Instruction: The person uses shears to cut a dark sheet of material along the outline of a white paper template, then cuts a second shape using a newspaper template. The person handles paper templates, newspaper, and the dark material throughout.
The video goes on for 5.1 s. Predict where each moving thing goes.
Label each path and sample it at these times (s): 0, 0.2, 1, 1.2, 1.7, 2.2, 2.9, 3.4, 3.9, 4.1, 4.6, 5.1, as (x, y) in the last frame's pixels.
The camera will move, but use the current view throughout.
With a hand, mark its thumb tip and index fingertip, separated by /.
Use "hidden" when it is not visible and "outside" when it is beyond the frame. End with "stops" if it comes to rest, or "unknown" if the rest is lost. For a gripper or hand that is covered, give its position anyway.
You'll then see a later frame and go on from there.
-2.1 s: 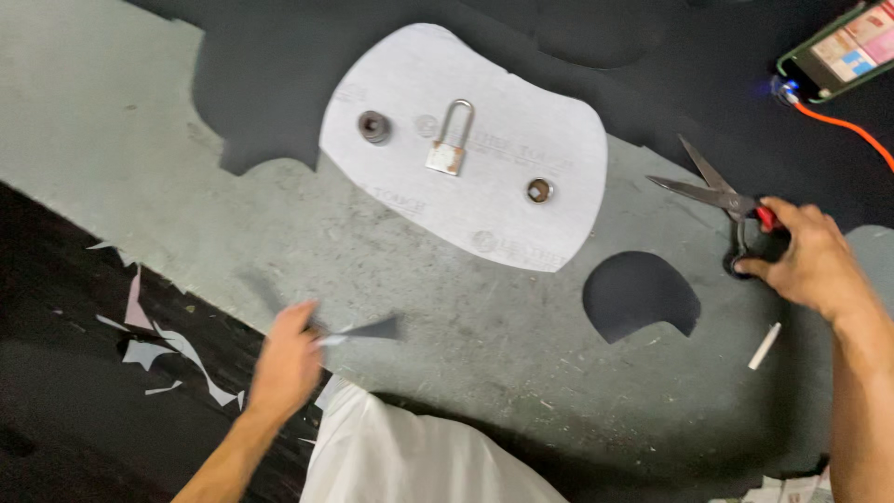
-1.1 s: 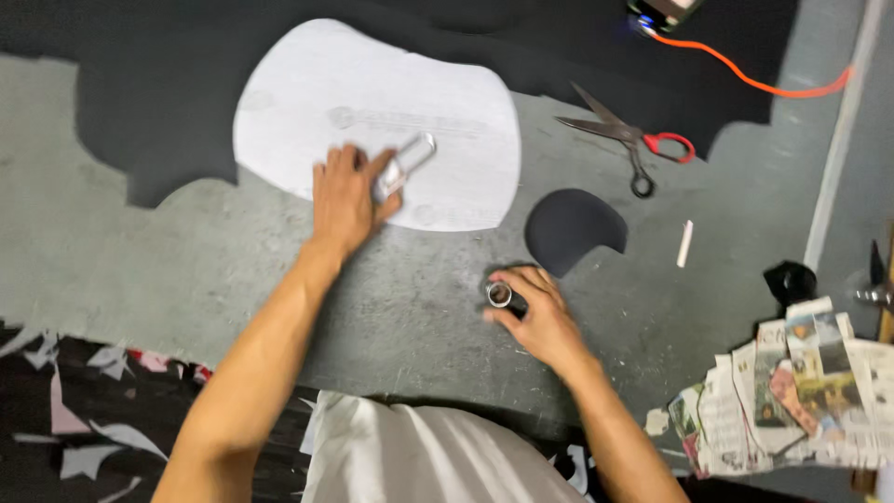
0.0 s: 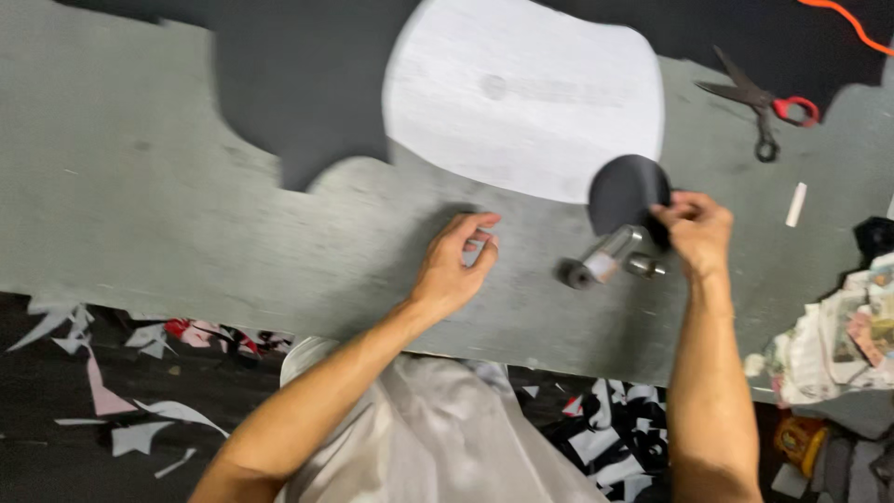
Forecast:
red and black handled shears: (760, 101) (760, 101) (760, 101) (760, 101) (760, 101) (760, 101) (753, 93) (714, 119) (665, 153) (487, 215) (404, 207) (408, 210)
dark metal socket weight: (577, 275) (577, 275) (580, 277) (581, 278) (353, 118) (322, 77) stops
small rounded template, white with a dark reverse: (629, 196) (576, 189) (315, 84) (317, 80) (303, 80) (304, 83) (307, 80) (303, 82) (302, 92) stops
left hand: (500, 242)/(502, 217) (451, 225)/(447, 195) (290, 50)/(290, 8) (278, 78)/(293, 27) (264, 87)/(289, 43) (262, 81)/(280, 31) (317, 150)/(320, 102) (306, 167)/(312, 114) (309, 166)/(310, 121) (309, 161)/(307, 123) (304, 170)/(311, 135) (303, 172)/(311, 139)
right hand: (655, 205)/(674, 194) (585, 210)/(585, 208) (557, 278)/(591, 274) (558, 271)/(586, 263) (322, 128)/(343, 89) (390, 128)/(413, 79) (734, 118)/(747, 104) (734, 167)/(731, 150) (653, 215)/(650, 192) (509, 280)/(493, 260) (422, 266)/(418, 243) (420, 264)/(424, 244)

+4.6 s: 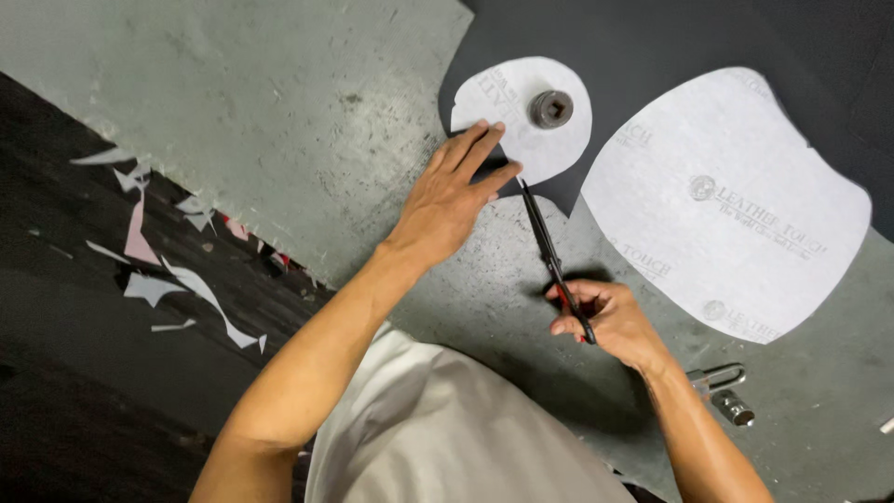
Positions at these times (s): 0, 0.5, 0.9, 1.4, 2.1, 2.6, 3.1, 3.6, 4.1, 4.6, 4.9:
red and black handled shears: (552, 263) (551, 262) (545, 249) (546, 238) (560, 201) (573, 161) (571, 121) (567, 106) (554, 95) (552, 97) (567, 184)
angular dark offcut: hidden hidden hidden hidden hidden hidden hidden hidden hidden (486, 165) (452, 183)
left hand: (490, 197)/(516, 169) (488, 198)/(514, 172) (493, 201)/(504, 146) (494, 203)/(492, 135) (496, 207)/(478, 122) (495, 193)/(475, 117) (478, 167)/(447, 82) (479, 169)/(442, 77) (479, 167)/(444, 76) (479, 171)/(448, 78) (445, 185)/(456, 92)
right hand: (549, 331)/(547, 301) (546, 326)/(551, 303) (539, 314)/(543, 292) (537, 299)/(540, 285) (558, 273)/(556, 259) (591, 238)/(585, 226) (610, 194)/(607, 178) (619, 174)/(609, 150) (611, 161)/(597, 136) (598, 168)/(586, 144) (599, 256)/(597, 233)

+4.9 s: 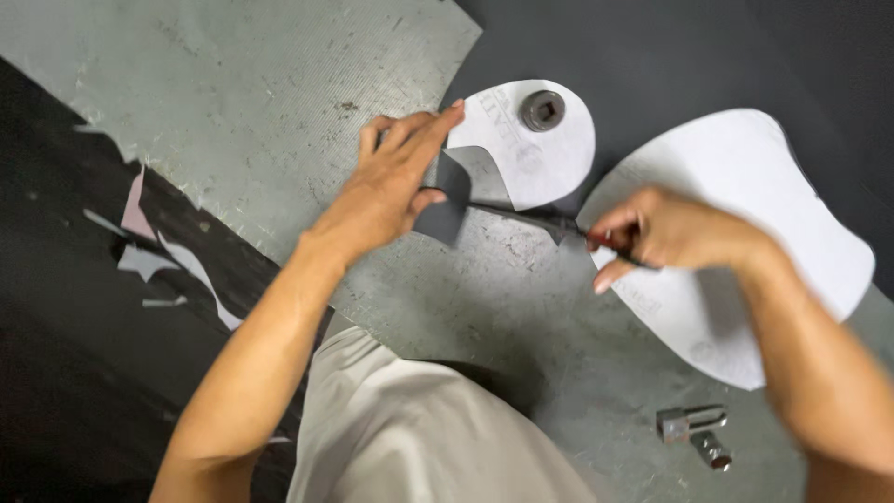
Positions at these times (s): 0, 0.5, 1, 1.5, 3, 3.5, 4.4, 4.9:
red and black handled shears: (559, 224) (494, 325) (448, 240) (447, 224) (477, 235) (503, 246) (556, 255) (575, 247)
small rounded template, white with a dark reverse: (525, 138) (561, 156) (558, 157) (556, 159) (535, 138) (532, 136) (529, 134) (537, 123)
angular dark offcut: (444, 203) (419, 191) (396, 180) stops
left hand: (438, 200)/(457, 109) (542, 156)/(574, 134) (534, 177)/(579, 152) (532, 177)/(584, 147) (529, 172)/(580, 151) (517, 167)/(579, 151) (520, 169)/(580, 143) (518, 157)/(582, 109)
right hand: (590, 290)/(591, 263) (472, 375)/(474, 355) (398, 243)/(404, 240) (396, 215)/(401, 217) (424, 232)/(433, 239) (449, 257)/(458, 262) (517, 296)/(523, 292) (539, 298)/(551, 289)

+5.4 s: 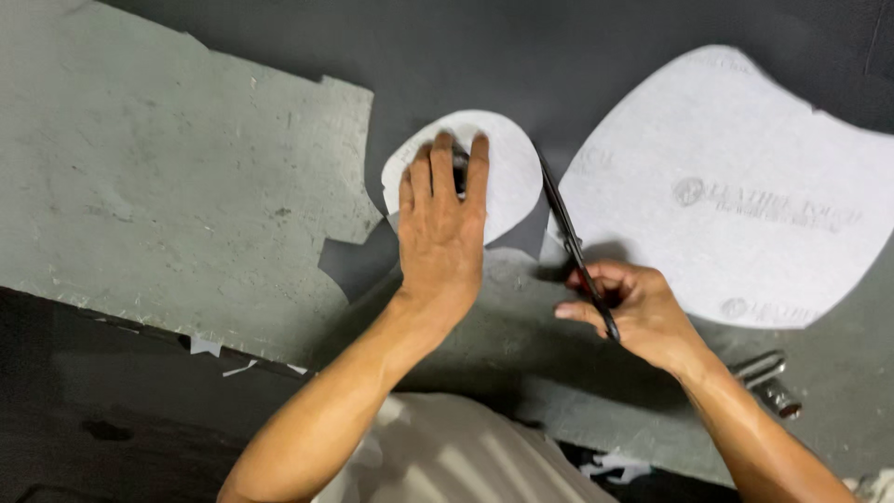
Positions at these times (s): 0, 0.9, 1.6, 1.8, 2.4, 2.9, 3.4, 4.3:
red and black handled shears: (573, 243) (601, 198) (612, 139) (601, 123) (547, 300) (418, 304) (407, 306) (348, 284)
small rounded template, white with a dark reverse: (464, 173) (467, 169) (461, 170) (462, 170) (455, 179) (448, 194) (446, 185) (447, 174)
left hand: (443, 217)/(476, 135) (471, 208)/(472, 145) (449, 228)/(468, 152) (448, 233)/(471, 148) (404, 246)/(384, 194) (366, 248)/(376, 207) (336, 220)/(372, 192) (336, 179)/(366, 181)
right hand: (564, 315)/(572, 294) (609, 267)/(620, 244) (650, 207)/(650, 171) (660, 186)/(646, 152) (570, 369)/(565, 334) (407, 370)/(416, 350) (385, 366)/(396, 345) (304, 332)/(315, 319)

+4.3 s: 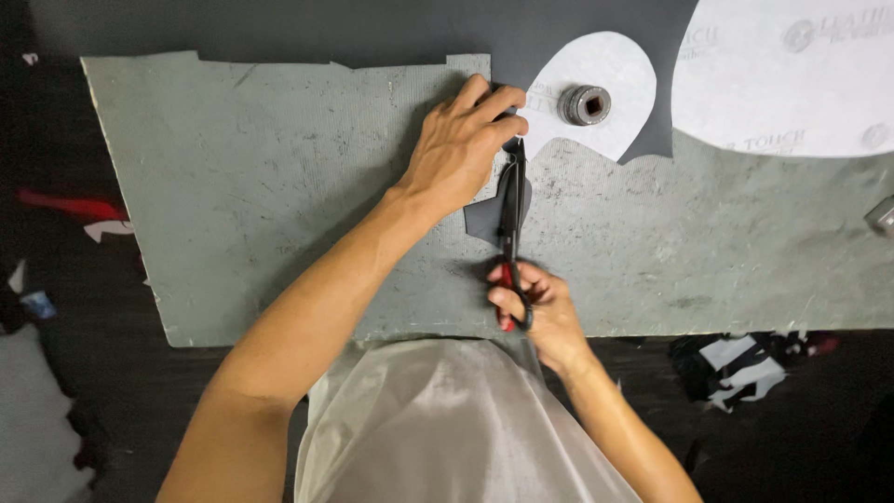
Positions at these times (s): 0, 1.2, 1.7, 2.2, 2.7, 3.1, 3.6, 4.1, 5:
red and black handled shears: (511, 240) (588, 211) (588, 213) (525, 227) (493, 223) (478, 208) (472, 186) (477, 167) (481, 124)
left hand: (486, 143)/(516, 133) (504, 140)/(524, 121) (510, 139)/(525, 124) (484, 134)/(520, 119) (514, 94)/(532, 98) (524, 78)/(535, 90) (542, 62)/(558, 72) (571, 59)/(568, 68) (588, 25)/(609, 55)
right hand: (491, 295)/(492, 284) (606, 267)/(599, 252) (601, 266)/(595, 249) (510, 287)/(513, 275) (464, 273)/(469, 264) (441, 248)/(448, 241) (426, 220)/(433, 216) (429, 195)/(437, 192) (433, 138)/(435, 145)

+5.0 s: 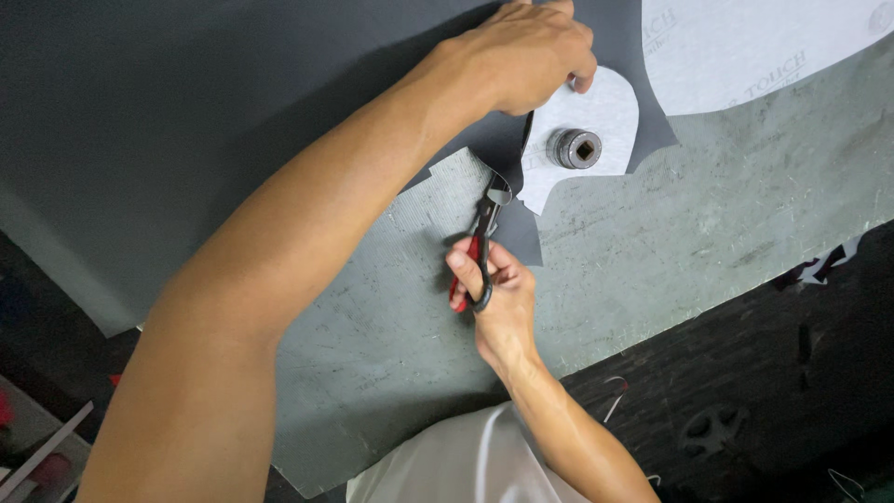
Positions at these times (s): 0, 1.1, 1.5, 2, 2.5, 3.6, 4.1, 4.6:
red and black handled shears: (489, 217) (478, 192) (542, 263) (756, 208) (806, 63) (649, 46) (582, 71) (632, 180)
angular dark offcut: (518, 235) (518, 235) (518, 235) (518, 235) (518, 235) (518, 235) (470, 222) (400, 479)
curved dark offcut: hidden hidden hidden (687, 140) (691, 111) (629, 188) (559, 215) hidden
left hand: (546, 73)/(579, 89) (539, 70)/(580, 78) (556, 98)/(585, 78) (687, 187)/(675, 151) (691, 134)/(683, 128) (644, 207)/(641, 202) (562, 241)/(563, 235) (469, 476)/(450, 482)
right hand: (453, 253)/(455, 251) (444, 213)/(441, 218) (505, 319)/(512, 299) (723, 275)/(726, 248) (859, 118)/(812, 93) (722, 68)/(688, 53) (660, 83)/(618, 69) (709, 214)/(665, 189)

